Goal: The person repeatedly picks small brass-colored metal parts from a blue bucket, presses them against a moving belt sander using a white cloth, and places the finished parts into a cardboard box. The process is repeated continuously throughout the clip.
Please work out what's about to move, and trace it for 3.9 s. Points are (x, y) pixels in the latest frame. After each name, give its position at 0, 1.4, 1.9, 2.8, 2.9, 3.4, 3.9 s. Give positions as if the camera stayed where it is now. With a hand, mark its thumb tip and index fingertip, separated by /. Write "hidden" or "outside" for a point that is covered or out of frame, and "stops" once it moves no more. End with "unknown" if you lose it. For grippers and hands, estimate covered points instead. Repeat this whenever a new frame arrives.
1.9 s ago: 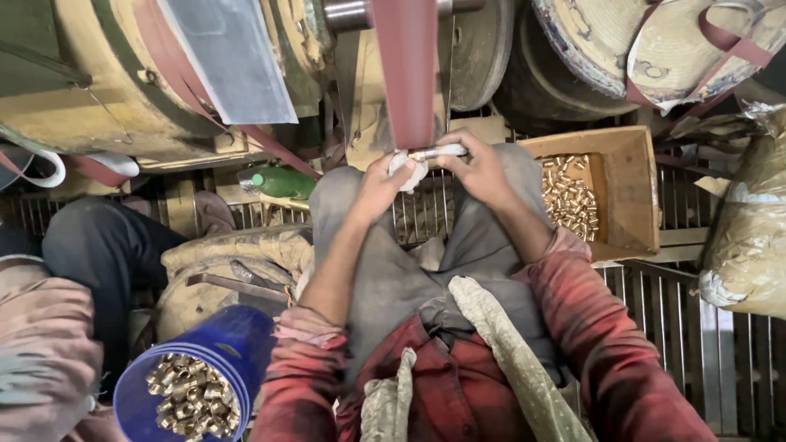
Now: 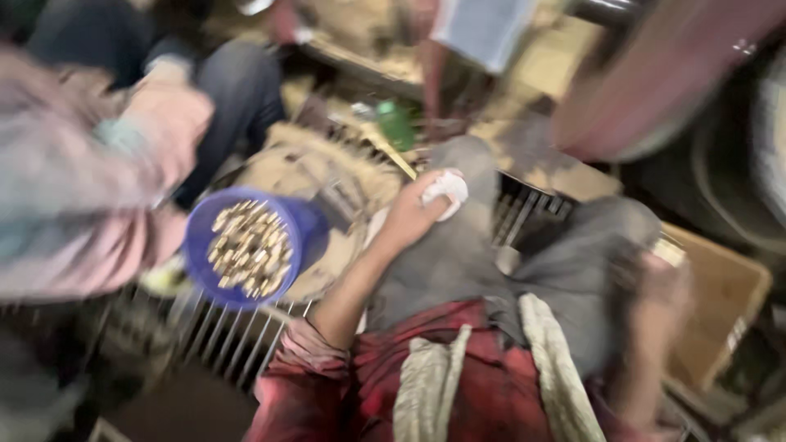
white cloth: (447, 193) (427, 229) (442, 237) (514, 203) (517, 197) (531, 177) (534, 175)
metal holding rod with white handle: (667, 253) (472, 238) (474, 240) (569, 214) (571, 200) (580, 174) (581, 175)
small brass fitting: hidden (442, 228) (477, 217) (535, 199) (538, 188) (548, 167) (551, 166)
left hand: (448, 199)/(455, 177) (443, 247)/(440, 218) (440, 244)/(451, 229) (529, 201)/(532, 193) (530, 192)/(532, 188) (544, 164)/(547, 167) (547, 164)/(551, 166)
right hand: (652, 260)/(663, 259) (465, 249)/(471, 228) (461, 245)/(463, 236) (554, 220)/(565, 201) (560, 206)/(567, 191) (570, 172)/(570, 167) (572, 176)/(572, 170)

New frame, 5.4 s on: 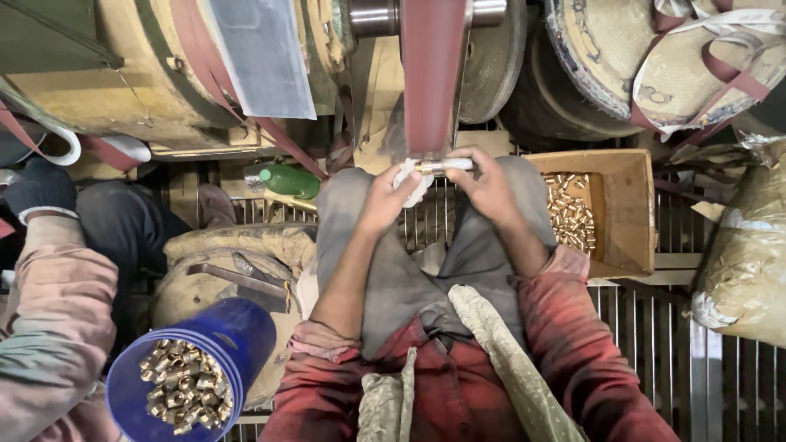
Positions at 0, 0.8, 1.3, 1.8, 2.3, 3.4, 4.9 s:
white cloth: (414, 183) (416, 175) (415, 171) (417, 179) (419, 174) (377, 215) (216, 307)
metal holding rod with white handle: (453, 165) (458, 151) (449, 153) (455, 159) (460, 148) (536, 178) (477, 207)
left hand: (418, 174)/(422, 169) (420, 159)/(427, 156) (420, 154)/(426, 151) (418, 167)/(425, 167) (422, 155)/(429, 154) (381, 217)/(378, 201) (220, 303)/(215, 290)
right hand: (448, 170)/(450, 157) (448, 147)/(445, 149) (449, 134)/(443, 152) (448, 166)/(451, 155) (448, 146)/(446, 148) (529, 189)/(531, 185) (474, 221)/(472, 198)

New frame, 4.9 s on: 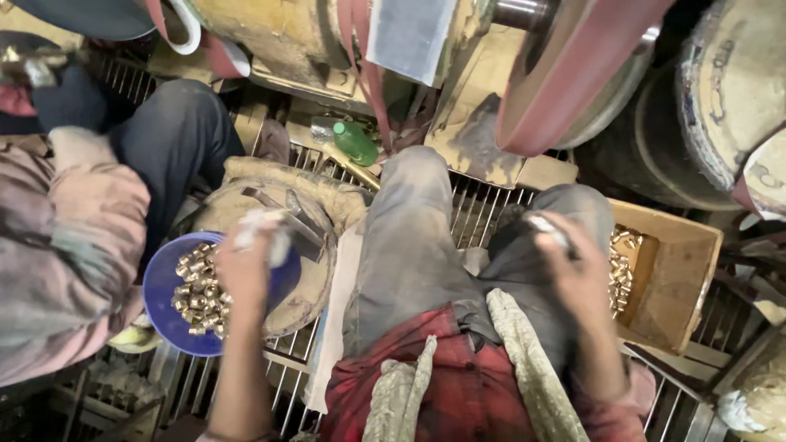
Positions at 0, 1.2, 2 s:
white cloth: (265, 233) (474, 197) (485, 178)
metal holding rod with white handle: (545, 227) (522, 195) (532, 168)
small brass fitting: hidden (492, 188) (499, 166)
left hand: (271, 230)/(268, 217) (485, 191)/(487, 184) (497, 164)/(502, 163)
right hand: (538, 239)/(543, 216) (515, 199)/(517, 186) (519, 165)/(518, 162)

